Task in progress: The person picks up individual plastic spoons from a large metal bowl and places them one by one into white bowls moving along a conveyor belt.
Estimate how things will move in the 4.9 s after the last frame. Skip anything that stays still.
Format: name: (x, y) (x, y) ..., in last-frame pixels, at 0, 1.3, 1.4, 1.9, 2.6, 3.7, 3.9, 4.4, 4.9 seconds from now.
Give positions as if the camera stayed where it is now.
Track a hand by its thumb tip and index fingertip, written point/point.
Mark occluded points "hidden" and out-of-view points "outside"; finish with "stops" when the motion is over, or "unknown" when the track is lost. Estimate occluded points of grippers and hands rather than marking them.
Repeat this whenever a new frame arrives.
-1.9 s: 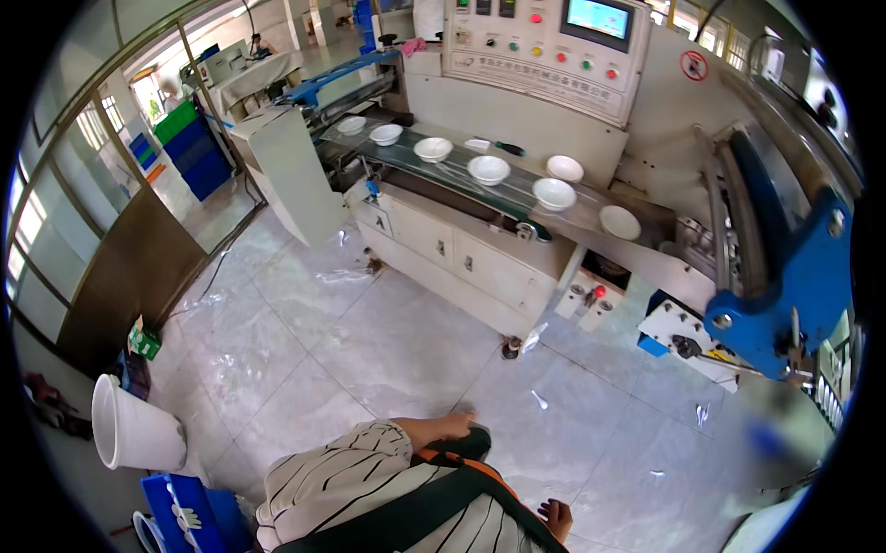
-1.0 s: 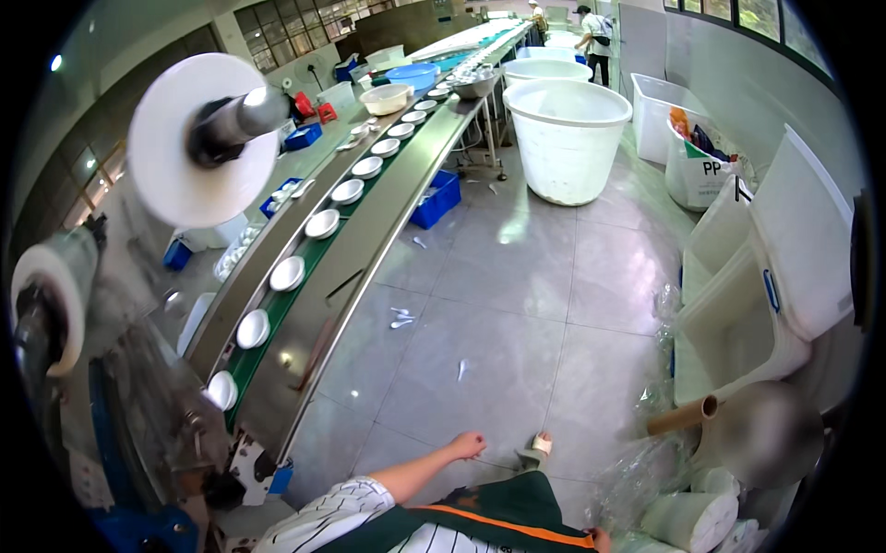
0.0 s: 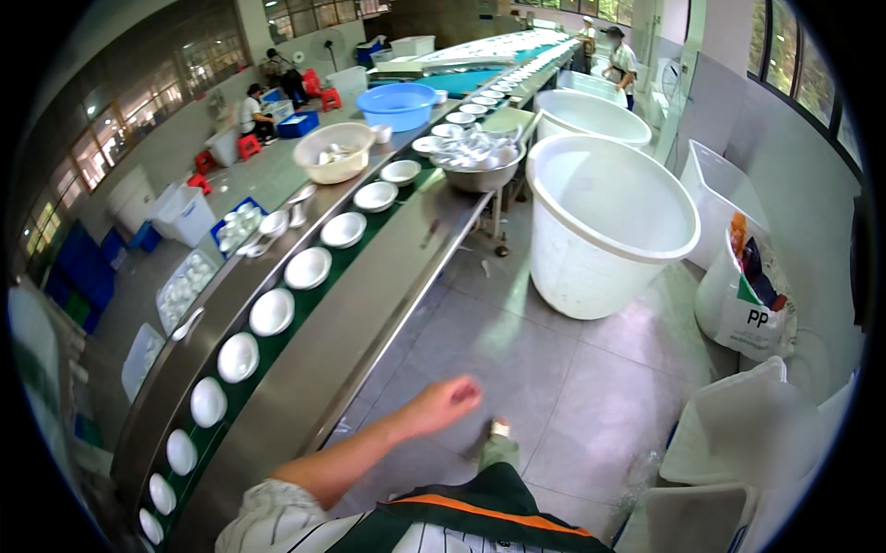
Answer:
white plastic spoon: hidden (456, 136) (432, 133) (385, 163) (383, 119) stops
white plastic spoon: hidden (462, 103) (466, 92) (407, 99) stops
white plastic spoon: hidden hidden hidden hidden (462, 88) (420, 96) stops
white plastic spoon: hidden hidden hidden hidden hidden (446, 123) (428, 140) stops
white plastic spoon: hidden hidden hidden hidden hidden (467, 141) (457, 137) (439, 144) (441, 144)
white plastic spoon: hidden hidden hidden hidden hidden hidden hidden (475, 65) (452, 81)
left hand: (477, 403)/(478, 395) (449, 153)/(444, 155) (425, 145)/(425, 146) (401, 163)/(393, 164) (453, 135)/(450, 141) (467, 140)/(462, 140) (454, 130)/(451, 130) (437, 133)/(440, 137) (438, 133)/(440, 138)
right hand: (576, 498)/(577, 496) (466, 138)/(454, 136) (444, 117)/(435, 117) (437, 140)/(433, 146) (434, 100)/(428, 100) (443, 110)/(428, 102) (492, 116)/(479, 121) (453, 86)/(448, 87) (428, 104)/(418, 100)

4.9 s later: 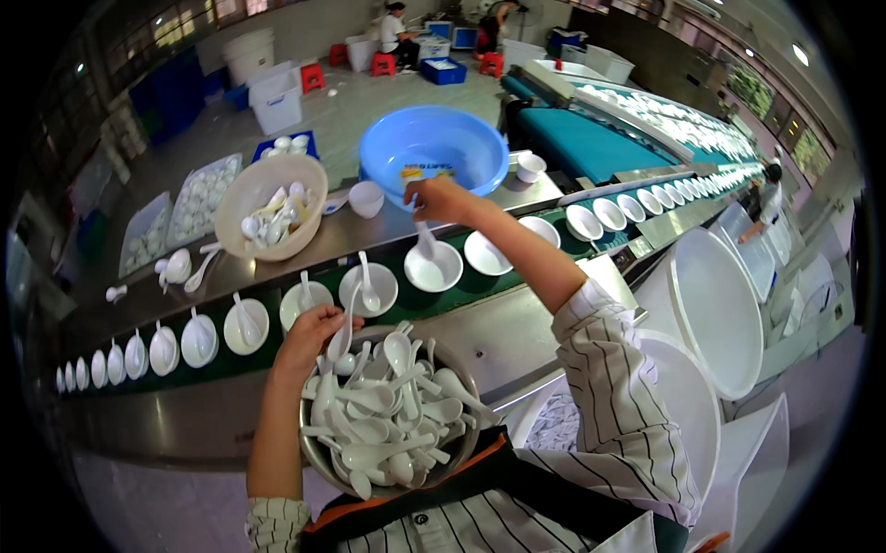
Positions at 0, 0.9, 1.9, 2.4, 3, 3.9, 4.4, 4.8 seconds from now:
white plastic spoon: (342, 332) (410, 255) (448, 199) stops
white plastic spoon: (425, 238) (167, 363) (167, 363) (167, 363) hidden hidden hidden hidden
white plastic spoon: hidden hidden hidden (379, 284) (400, 280) (236, 355) stops
white plastic spoon: hidden hidden hidden (348, 366) (348, 311) (272, 344) stops
white plastic spoon: hidden hidden hidden hidden hidden (389, 379) (374, 287) (351, 298)
white plastic spoon: hidden hidden hidden hidden hidden (415, 357) (429, 257) (471, 253)
left hand: (343, 316)/(350, 319) (401, 249)/(398, 251) (292, 307)/(289, 311) (361, 381)/(345, 377) (347, 272)/(356, 279) (379, 390)/(379, 378) (364, 287)/(372, 284) (377, 286)/(377, 280)
right hand: (418, 218)/(407, 202) (399, 236)/(396, 239) (400, 261)/(387, 244) (396, 250)/(397, 249) (403, 254)/(390, 235) (428, 360)/(416, 345) (444, 232)/(438, 223) (474, 232)/(465, 224)

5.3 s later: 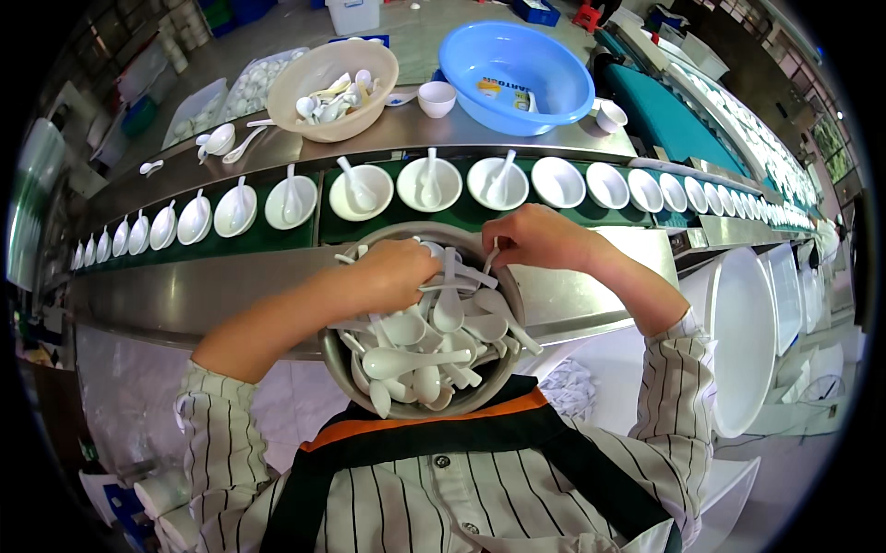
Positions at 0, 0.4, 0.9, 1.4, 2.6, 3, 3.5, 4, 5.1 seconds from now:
white plastic spoon: (490, 259) (498, 164) (466, 190) (466, 190) (466, 190) (466, 190) (466, 190) (466, 190) hidden
white plastic spoon: hidden (440, 286) (468, 136) (490, 181) stops
white plastic spoon: hidden hidden hidden hidden (510, 176) (456, 185) stops
white plastic spoon: hidden hidden hidden hidden hidden (418, 251) (394, 191) (438, 184) (439, 188)
white plastic spoon: hidden hidden hidden hidden hidden hidden (462, 162) (502, 183) (382, 189)
left hand: (416, 299)/(420, 285) (419, 302)/(418, 294) (470, 166)/(449, 161) (443, 290)/(445, 269) (438, 228)/(422, 220) (411, 263)/(406, 255) (383, 162)/(383, 165) (430, 151)/(429, 157) (384, 248)/(379, 240)
right hand: (501, 264)/(495, 251) (521, 137)/(514, 133) (469, 142)/(466, 149) (515, 283)/(501, 252) (506, 159)/(513, 156) (443, 296)/(450, 271) (492, 147)/(490, 144) (506, 180)/(514, 176) (458, 313)/(446, 286)

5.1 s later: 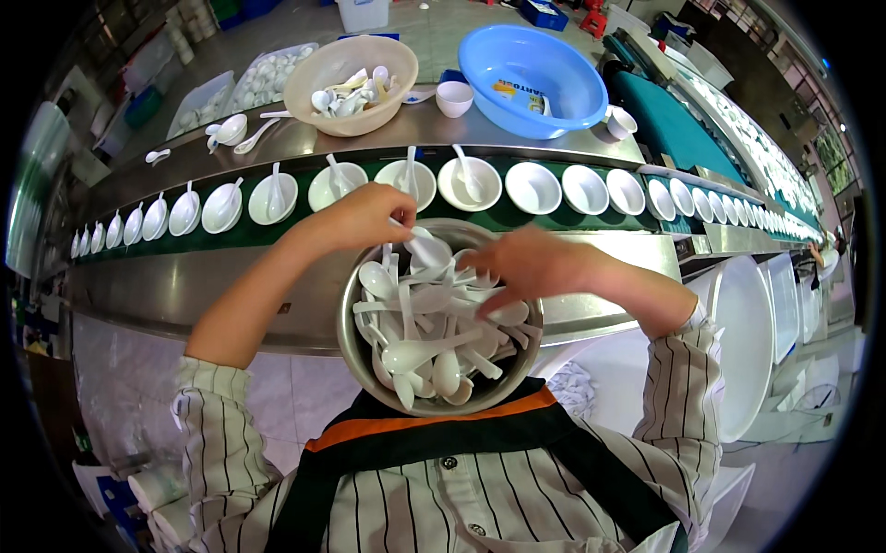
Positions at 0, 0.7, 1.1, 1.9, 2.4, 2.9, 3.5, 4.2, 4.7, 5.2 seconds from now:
white plastic spoon: (425, 246) (367, 173) (358, 190) (277, 194) (277, 194) (277, 194) hidden hidden hidden hidden
white plastic spoon: hidden (437, 176) (237, 198) (237, 198) (237, 198) (237, 198) (237, 198) hidden hidden hidden
white plastic spoon: hidden hidden hidden (441, 201) (429, 184) stops
white plastic spoon: hidden hidden hidden (397, 260) (359, 197) (211, 206) (211, 206) (211, 206) (211, 206) hidden
white plastic spoon: hidden hidden hidden hidden hidden (404, 265) (396, 189) (248, 209) stops
white plastic spoon: hidden hidden hidden hidden hidden hidden (431, 265) (439, 169) (238, 207) (238, 207)
white plastic spoon: hidden hidden hidden hidden hidden hidden hidden (418, 260) (416, 255) (414, 184)
white plastic spoon: hidden hidden hidden hidden hidden hidden hidden hidden (439, 276) (481, 184)
left hand: (408, 237)/(402, 229) (362, 167)/(354, 158) (342, 178)/(339, 168) (411, 293)/(400, 282) (364, 177)/(369, 177) (401, 285)/(400, 276) (390, 182)/(382, 179) (423, 281)/(419, 264) (418, 265)/(415, 263) (422, 158)/(417, 160)
right hand: (485, 308)/(472, 280) (467, 150)/(468, 143) (380, 181)/(377, 178) (446, 206)/(449, 188) (448, 225)/(441, 206) (466, 276)/(459, 269) (454, 282)/(456, 264) (429, 166)/(443, 168) (468, 292)/(466, 275) (497, 169)/(491, 163)

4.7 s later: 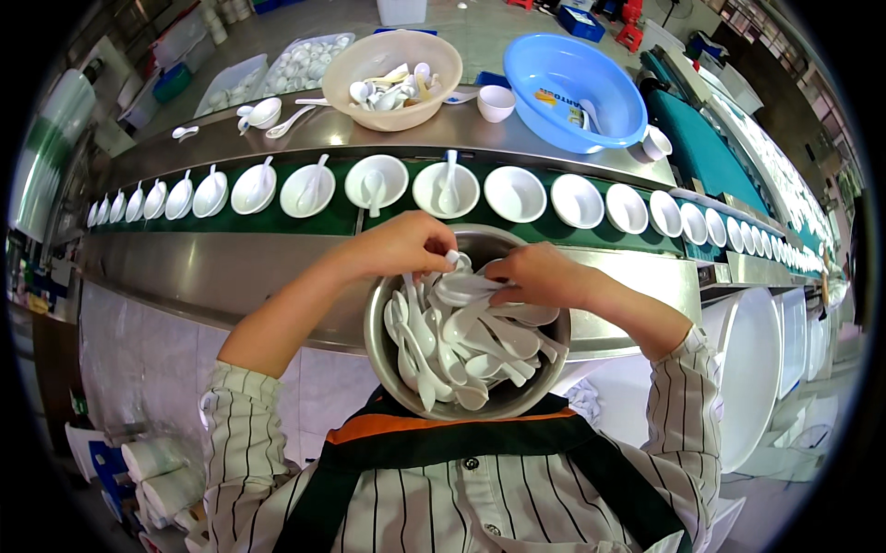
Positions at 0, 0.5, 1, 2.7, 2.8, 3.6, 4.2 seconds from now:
white plastic spoon: (454, 261) (449, 180) (292, 188) (292, 188) (292, 188) (292, 188) hidden
white plastic spoon: (473, 285) (521, 187) (344, 187) (344, 187) (344, 187) (344, 187) hidden
white plastic spoon: hidden hidden hidden (528, 209) (533, 198) (386, 178) (386, 178)
white plastic spoon: hidden hidden hidden hidden hidden (510, 271) (548, 160)
white plastic spoon: hidden hidden hidden hidden hidden (475, 278) (487, 206)
left hand: (451, 270)/(446, 267) (458, 152)/(451, 154) (471, 298)/(468, 284) (525, 195)/(512, 178) (522, 185)/(507, 169) (472, 291)/(477, 269) (493, 217)/(482, 223)
right hand: (500, 303)/(499, 284) (536, 171)/(530, 164) (529, 291)/(523, 278) (516, 206)/(510, 196) (524, 193)/(519, 185) (514, 299)/(512, 272) (542, 171)/(550, 172)

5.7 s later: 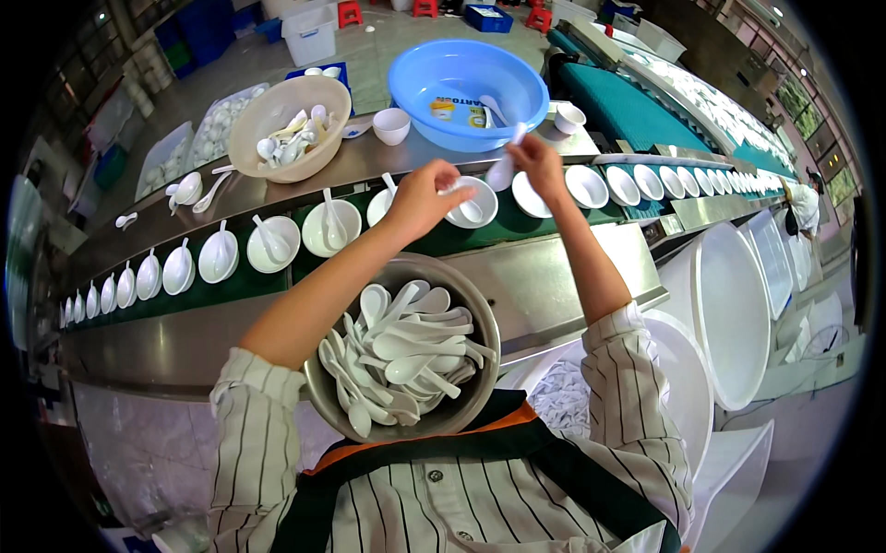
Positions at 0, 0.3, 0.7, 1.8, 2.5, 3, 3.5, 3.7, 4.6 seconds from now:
white plastic spoon: (465, 203) (204, 269) (204, 269) (204, 269) (204, 269) (204, 269) hidden hidden hidden
white plastic spoon: (504, 165) (516, 192) (243, 249) (243, 249) (243, 249) (243, 249) (243, 249) (243, 249) hidden
white plastic spoon: hidden hidden (410, 307) (502, 192) (346, 221) stops
white plastic spoon: hidden hidden hidden (419, 373) (348, 235) (389, 224) (379, 197) (427, 174) (516, 189)
white plastic spoon: hidden hidden hidden hidden hidden (443, 285) (464, 209) stops
white plastic spoon: hidden hidden hidden hidden hidden (491, 282) (506, 166) (512, 186) (446, 199)
left hand: (472, 199)/(456, 192) (421, 349)/(423, 316) (404, 331)/(410, 312) (399, 389)/(406, 363) (356, 243)/(358, 259) (390, 243)/(393, 250) (391, 212)/(393, 224) (436, 189)/(433, 201) (429, 300)/(430, 296)
right hand: (507, 149)/(508, 150) (505, 177)/(514, 164) (446, 313)/(432, 292) (512, 163)/(503, 140) (428, 294)/(405, 281) (470, 267)/(465, 254) (502, 178)/(507, 173) (506, 183)/(516, 176) (475, 267)/(471, 257)

